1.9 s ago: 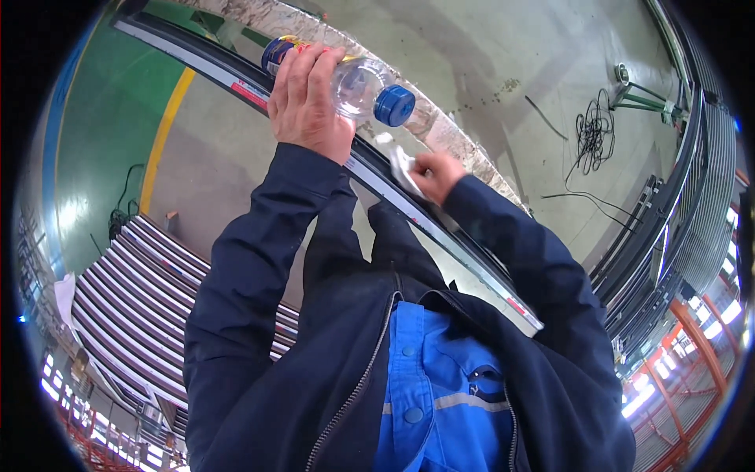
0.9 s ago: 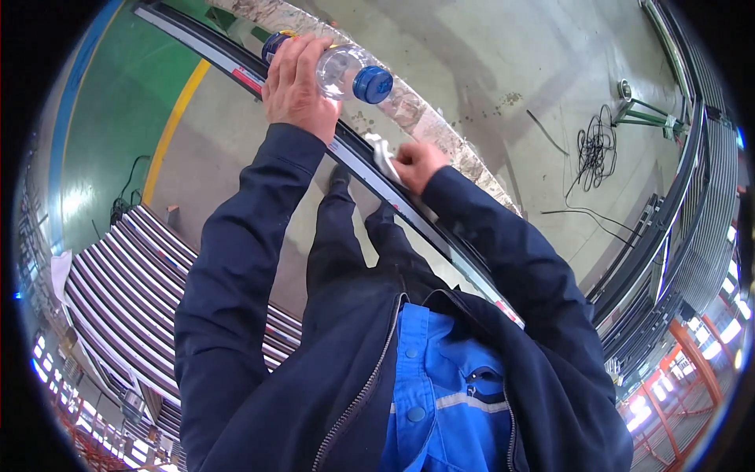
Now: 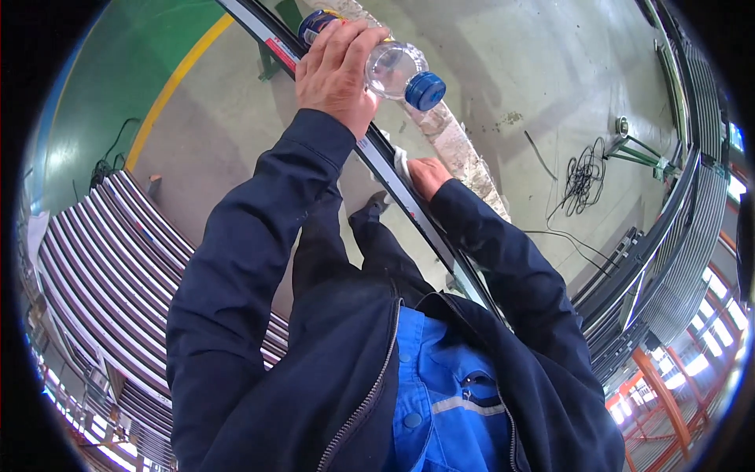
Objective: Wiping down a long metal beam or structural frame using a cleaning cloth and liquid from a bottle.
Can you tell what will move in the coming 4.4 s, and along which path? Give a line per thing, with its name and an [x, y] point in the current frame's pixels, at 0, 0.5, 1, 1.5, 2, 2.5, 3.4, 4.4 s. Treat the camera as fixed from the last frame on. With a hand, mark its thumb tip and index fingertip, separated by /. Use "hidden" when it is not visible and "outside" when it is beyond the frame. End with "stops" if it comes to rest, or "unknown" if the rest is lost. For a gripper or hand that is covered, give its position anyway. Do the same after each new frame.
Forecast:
clear plastic bottle with blue cap and label: [370, 60] [368, 60] [370, 62] [371, 61] [367, 59] [357, 56] [331, 49] [350, 55]
white cleaning cloth: [402, 168] [404, 170] [424, 193] [415, 184] [393, 158] [467, 272] [494, 249] [433, 201]
left hand: [374, 77]/[385, 34] [366, 75]/[385, 34] [365, 75]/[385, 34] [374, 77]/[387, 34] [371, 77]/[382, 33] [357, 73]/[379, 34] [347, 66]/[348, 21] [360, 79]/[366, 25]
right hand: [404, 177]/[404, 176] [409, 180]/[409, 178] [422, 197]/[426, 193] [416, 190]/[416, 187] [401, 176]/[403, 171] [467, 271]/[464, 267] [510, 270]/[492, 259] [443, 230]/[413, 211]

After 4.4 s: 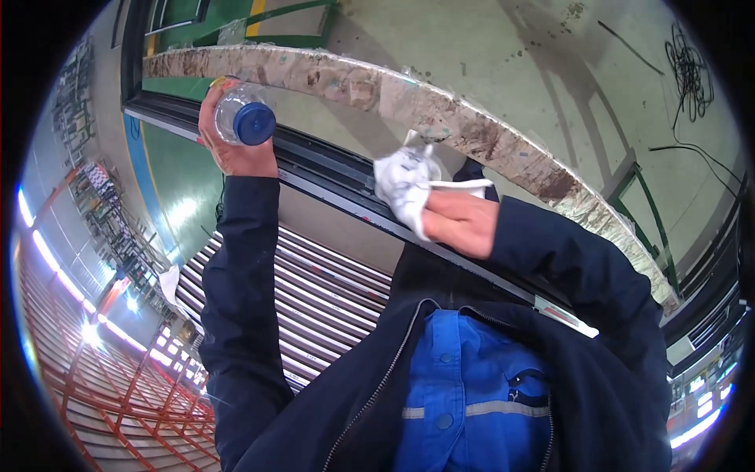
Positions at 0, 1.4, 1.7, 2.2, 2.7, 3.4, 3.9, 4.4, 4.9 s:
clear plastic bottle with blue cap and label: [239, 111] [244, 112] [245, 109] [249, 110] [251, 108] [252, 106] [252, 104] [240, 100] [363, 17]
white cleaning cloth: [407, 183] [398, 175] [393, 172] [379, 159] [384, 165] [407, 168] [426, 161] [543, 242] [538, 217]
right hand: [418, 219]/[395, 199] [418, 192]/[402, 193] [405, 187]/[387, 186] [379, 175]/[378, 171] [388, 177]/[383, 166] [422, 182]/[414, 180] [462, 217]/[460, 206] [526, 255]/[529, 257] [564, 245]/[561, 247]

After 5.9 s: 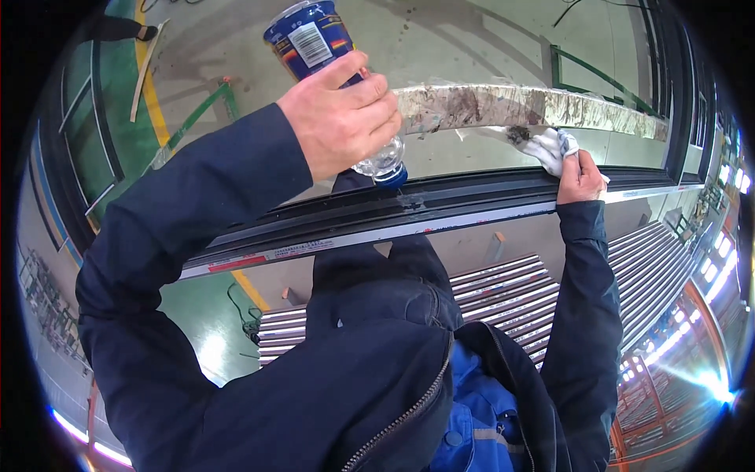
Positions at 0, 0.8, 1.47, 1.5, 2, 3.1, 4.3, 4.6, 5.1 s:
clear plastic bottle with blue cap and label: [340, 94] [290, 125] [340, 112] [348, 109] [192, 141] [162, 176] [162, 219] stops
white cleaning cloth: [546, 147] [548, 149] [551, 146] [552, 148] [542, 136] [524, 112] [620, 119] [587, 98] [544, 110]
left hand: [370, 120]/[390, 110] [320, 146]/[339, 128] [333, 126]/[363, 82] [330, 127]/[353, 73] [237, 144]/[215, 102] [196, 160]/[170, 150] [571, 55]/[564, 62] [532, 55]/[541, 48] [527, 100]/[521, 78]
right hand: [571, 151]/[566, 152] [570, 152]/[566, 150] [575, 155]/[573, 158] [570, 154]/[569, 158] [555, 141]/[556, 148] [554, 113]/[550, 105] [669, 145]/[645, 109] [563, 191]/[542, 154] [529, 188]/[535, 143]

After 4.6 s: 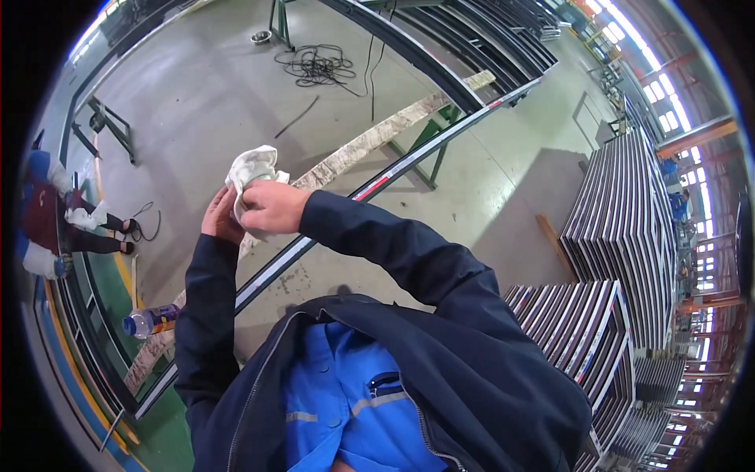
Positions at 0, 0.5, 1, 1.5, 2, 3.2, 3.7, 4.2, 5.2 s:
white cleaning cloth: [252, 177] [254, 198] [204, 274] [224, 312] [254, 292] [253, 290] [300, 252] [260, 274] [257, 287]
left hand: [229, 188]/[243, 178] [246, 202]/[252, 195] [198, 278]/[197, 262] [229, 331]/[230, 314] [249, 303]/[257, 294] [253, 306]/[260, 298] [298, 263]/[305, 257] [264, 289]/[259, 295] [252, 303]/[254, 303]
right hand: [246, 216]/[245, 214] [269, 230]/[252, 213] [359, 179]/[360, 176] [367, 181]/[371, 186] [366, 181]/[370, 184] [356, 183]/[357, 185] [360, 175]/[357, 176] [358, 183]/[356, 184] [361, 183]/[359, 183]

